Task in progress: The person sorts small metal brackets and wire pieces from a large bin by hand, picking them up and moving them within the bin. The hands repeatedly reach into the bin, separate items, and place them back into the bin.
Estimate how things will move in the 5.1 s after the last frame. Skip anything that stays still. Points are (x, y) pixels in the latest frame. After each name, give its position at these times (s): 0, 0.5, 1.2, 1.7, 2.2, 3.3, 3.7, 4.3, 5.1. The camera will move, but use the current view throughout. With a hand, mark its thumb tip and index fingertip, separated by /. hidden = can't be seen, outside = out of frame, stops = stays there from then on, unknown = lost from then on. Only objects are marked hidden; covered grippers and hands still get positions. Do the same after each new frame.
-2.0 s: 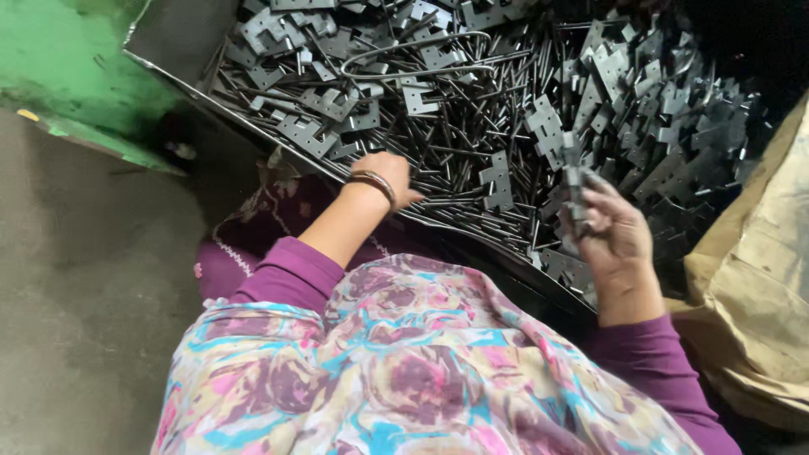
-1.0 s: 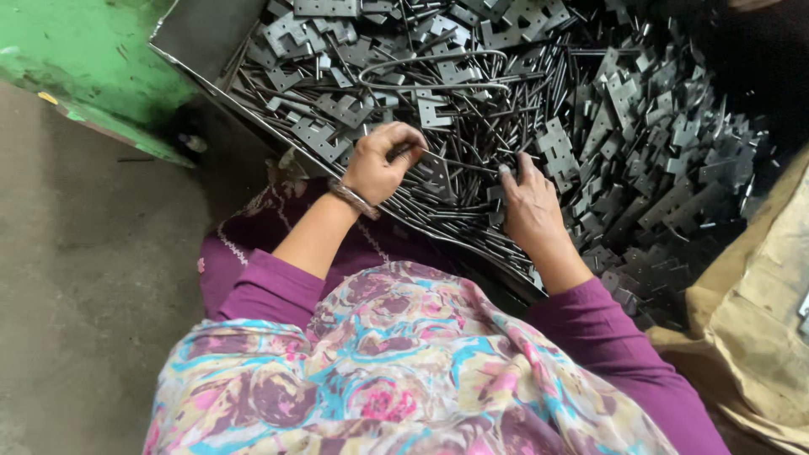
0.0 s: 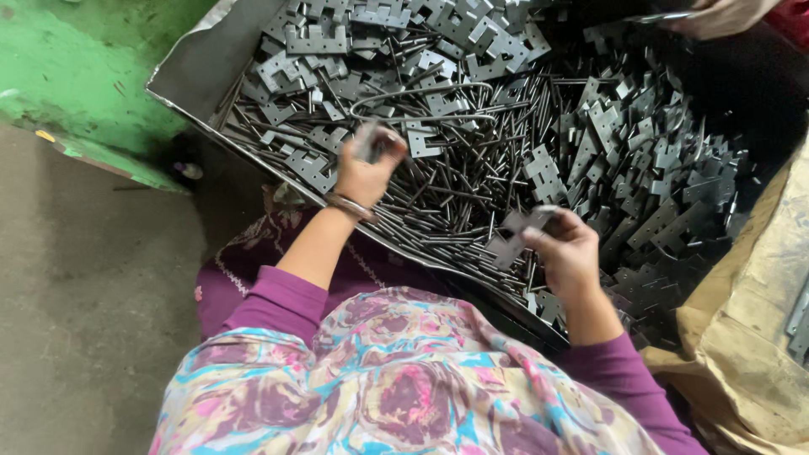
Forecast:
notched metal hinge plate: (516, 236) (458, 227) outside outside outside hidden hidden hidden hidden
notched metal hinge plate: (370, 142) (454, 219) hidden hidden hidden hidden hidden hidden hidden
notched metal hinge plate: (545, 177) (545, 177) (545, 177) (545, 177) (548, 176) (566, 199) (469, 256) (586, 278) outside
notched metal hinge plate: hidden hidden hidden hidden (427, 174) (376, 187) (466, 232) hidden hidden
notched metal hinge plate: hidden hidden hidden hidden hidden hidden hidden (356, 143) (437, 171)
left hand: (403, 141)/(399, 143) (444, 183)/(475, 195) (360, 153)/(354, 137) (448, 222)/(435, 209) (436, 184)/(435, 179) (386, 164)/(389, 159) (476, 195)/(484, 200) (380, 174)/(369, 140) (445, 141)/(455, 144)
right hand: (530, 234)/(538, 211) (466, 230)/(469, 189) (798, 288)/outside (568, 194)/(591, 158) (547, 195)/(547, 151) (576, 214)/(581, 204) (482, 240)/(482, 208) outside (529, 188)/(540, 182)

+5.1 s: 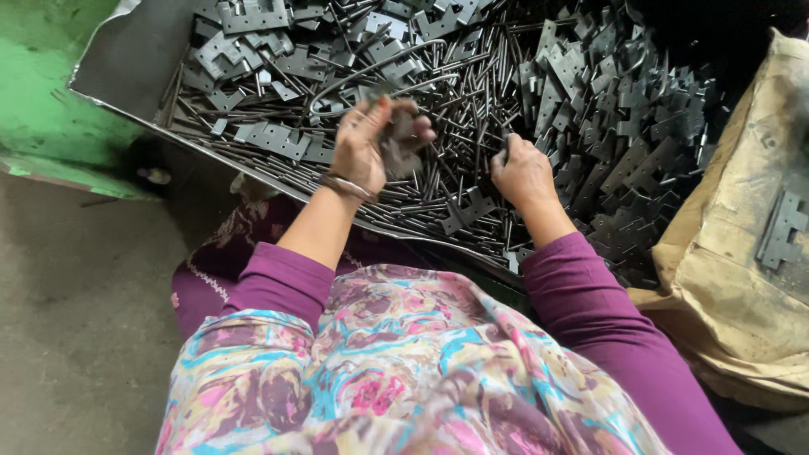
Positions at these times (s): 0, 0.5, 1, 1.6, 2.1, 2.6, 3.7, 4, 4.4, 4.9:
notched metal hinge plate: (399, 142) (443, 164) (413, 159) hidden hidden hidden hidden hidden hidden hidden
notched metal hinge plate: (506, 145) (552, 181) (515, 168) (788, 184) (783, 234) (783, 234) hidden hidden hidden hidden
notched metal hinge plate: (379, 111) (379, 111) (379, 111) (379, 107) (404, 113) (335, 64) (440, 184) hidden hidden hidden
notched metal hinge plate: (468, 211) (468, 211) (468, 211) (468, 211) (468, 211) (452, 214) (417, 206) (598, 150) (781, 229) (781, 229)
left hand: (403, 110)/(414, 112) (431, 159)/(433, 155) (423, 142)/(436, 136) (386, 131)/(387, 114) (402, 125)/(406, 115) (368, 105)/(359, 68) (460, 147)/(477, 159) (392, 159)/(362, 139) (357, 150)/(349, 140) (419, 162)/(419, 161)
right hand: (501, 153)/(512, 145) (571, 173)/(564, 164) (514, 178)/(524, 139) (768, 200)/(782, 191) (539, 227)/(506, 192) (476, 227)/(441, 212) (464, 207)/(452, 167) (629, 174)/(639, 145) (767, 212)/(777, 197) (543, 151)/(565, 141)

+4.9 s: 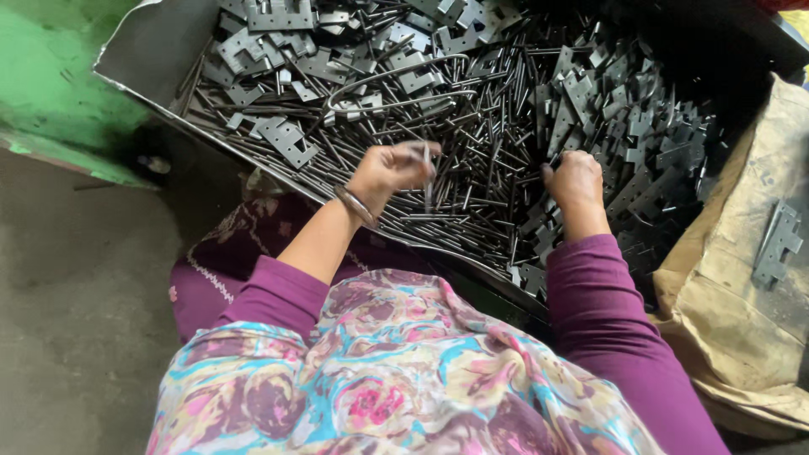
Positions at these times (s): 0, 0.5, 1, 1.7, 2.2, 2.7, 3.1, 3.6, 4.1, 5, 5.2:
U-shaped metal rod: (401, 88) (401, 88) (401, 88) (401, 88) (401, 88) (401, 88) (401, 88) (401, 88) (412, 70) (499, 140) (489, 136)
notched metal hinge plate: (554, 171) (531, 192) (553, 184) (297, 134) (422, 209) (508, 186) (791, 245) (808, 269) stops
notched metal hinge plate: hidden hidden hidden hidden hidden hidden (336, 126) (384, 170) (241, 213) (324, 116) (342, 109)
left hand: (426, 168)/(425, 167) (412, 162)/(415, 146) (414, 173)/(402, 168) (363, 149)/(353, 80) (452, 159)/(472, 179) (350, 163)/(339, 157) (347, 155)/(347, 147) (386, 171)/(377, 165) (263, 234)/(242, 194) (336, 121)/(329, 106) (339, 116)/(340, 95)
right hand: (543, 166)/(564, 158) (554, 193)/(548, 185) (547, 182)/(560, 152) (510, 225)/(498, 203) (457, 227)/(457, 197) (535, 204)/(533, 169) (768, 258)/(791, 245) (479, 164)/(478, 136) (425, 93)/(409, 68) (486, 169)/(522, 130) (472, 155)/(520, 127)

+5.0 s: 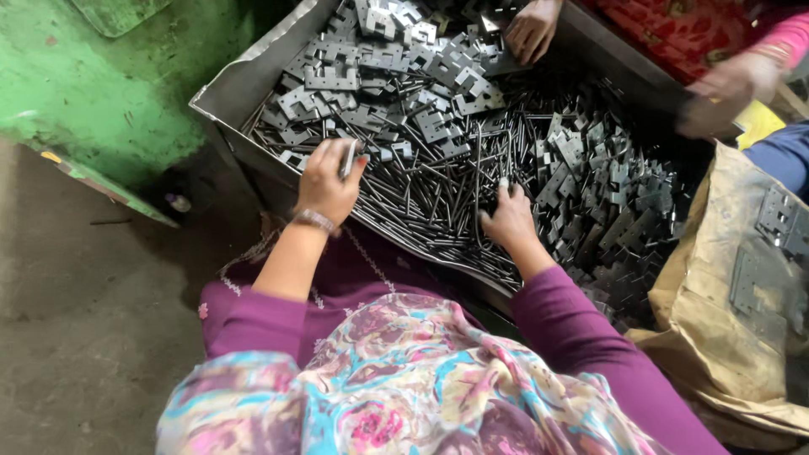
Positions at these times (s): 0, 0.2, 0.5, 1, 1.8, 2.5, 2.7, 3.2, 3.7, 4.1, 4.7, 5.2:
U-shaped metal rod: (493, 183) (484, 180) (479, 171) (498, 159) (482, 233) (437, 135) (425, 128) (498, 218) (387, 84) (360, 36) (487, 186) (489, 181)
notched metal hinge plate: (348, 158) (359, 154) (360, 154) (359, 153) (348, 148) (351, 147) (350, 137) (353, 139) (343, 135) (344, 135) (338, 126) (337, 132)
left hand: (357, 163)/(352, 150) (356, 160)/(358, 142) (346, 161)/(347, 151) (344, 162)/(347, 152) (337, 162)/(340, 149) (351, 158)/(339, 143) (349, 154)/(340, 141) (340, 145)/(339, 133) (330, 145)/(331, 127) (334, 150)/(332, 124) (326, 142)/(328, 122) (330, 147)/(331, 125)
right hand: (479, 210)/(509, 178) (467, 199)/(507, 176) (457, 208)/(500, 168) (507, 196)/(532, 153) (514, 282)/(518, 228) (454, 175)/(468, 132) (453, 175)/(459, 135) (527, 256)/(536, 208) (400, 121)/(421, 86) (376, 93)/(392, 55) (537, 229)/(530, 179) (531, 205)/(523, 155)

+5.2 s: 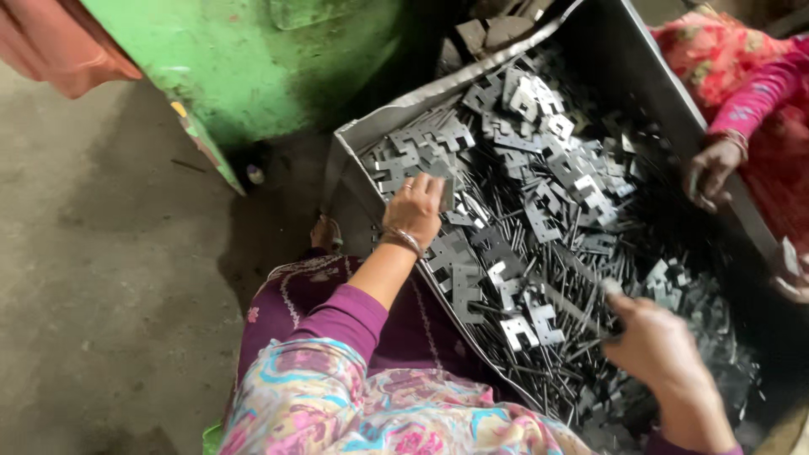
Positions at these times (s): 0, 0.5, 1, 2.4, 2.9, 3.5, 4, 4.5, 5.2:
U-shaped metal rod: (575, 297) (466, 136) (507, 256) (407, 165) (519, 244) (602, 347) (637, 298) (443, 188) (584, 317)
notched metal hinge plate: (442, 190) (446, 194) (442, 185) (453, 216) (454, 204) (439, 204) (320, 210) (269, 277) (283, 249)
left hand: (431, 199)/(440, 182) (431, 196)/(438, 178) (426, 193)/(434, 177) (447, 230)/(454, 195) (439, 216)/(454, 186) (429, 209)/(441, 190) (317, 187)/(327, 185) (270, 253)/(274, 250) (294, 226)/(293, 223)
right hand: (605, 335)/(614, 282) (474, 177)/(490, 154) (546, 311)/(547, 261) (436, 196)/(423, 167) (552, 301)/(553, 246) (611, 411)/(634, 367) (610, 351)/(648, 320) (471, 231)/(455, 183) (623, 385)/(627, 328)

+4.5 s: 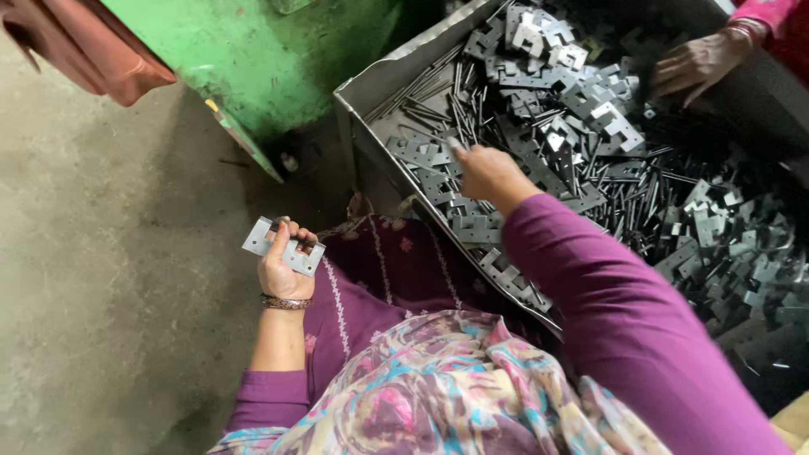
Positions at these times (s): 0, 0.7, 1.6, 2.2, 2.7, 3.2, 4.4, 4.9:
U-shaped metal rod: (442, 142) (608, 253) (790, 335) (798, 366) (706, 364) (721, 333) (734, 334) (674, 263)
notched metal hinge plate: (284, 246) (293, 219) (499, 225) (500, 229) (509, 240) (513, 239) (487, 233) (486, 231)
left hand: (282, 224)/(286, 221) (300, 196)/(299, 194) (487, 232)/(503, 211) (489, 239)/(502, 220) (495, 252)/(503, 237) (500, 251)/(505, 236) (482, 242)/(486, 228) (493, 232)/(490, 222)
right hand: (476, 180)/(454, 134) (654, 317)/(655, 259) (734, 336)/(794, 376) (751, 371)/(766, 388) (673, 425)/(709, 416) (772, 363)/(780, 343) (735, 324)/(746, 332) (633, 236)/(672, 236)

